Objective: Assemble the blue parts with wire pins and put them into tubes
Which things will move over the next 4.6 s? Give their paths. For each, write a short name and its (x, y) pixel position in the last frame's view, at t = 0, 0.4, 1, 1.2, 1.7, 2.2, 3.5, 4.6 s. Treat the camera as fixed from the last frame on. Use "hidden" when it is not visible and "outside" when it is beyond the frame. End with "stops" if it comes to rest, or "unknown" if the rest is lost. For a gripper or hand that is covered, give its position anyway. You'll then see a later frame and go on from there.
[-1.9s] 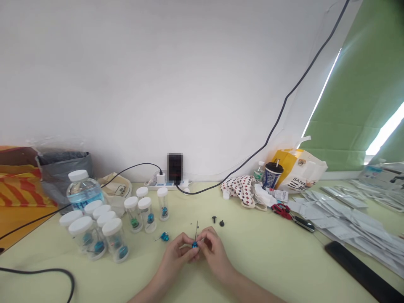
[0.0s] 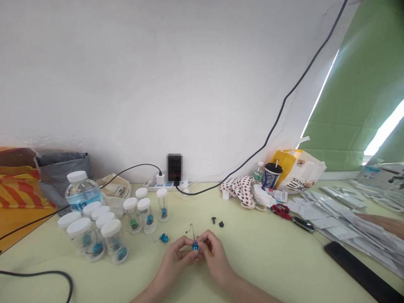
small metal hex key: (202, 242) (202, 242) (203, 243) (203, 242) (202, 241) (199, 249) (201, 242) (201, 248)

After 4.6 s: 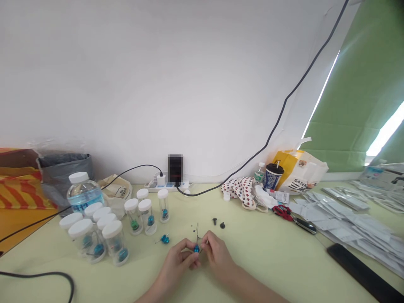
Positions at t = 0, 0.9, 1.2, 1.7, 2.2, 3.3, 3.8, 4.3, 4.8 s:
small metal hex key: (202, 250) hidden hidden hidden (206, 237) (204, 245) (201, 250) (202, 241) hidden

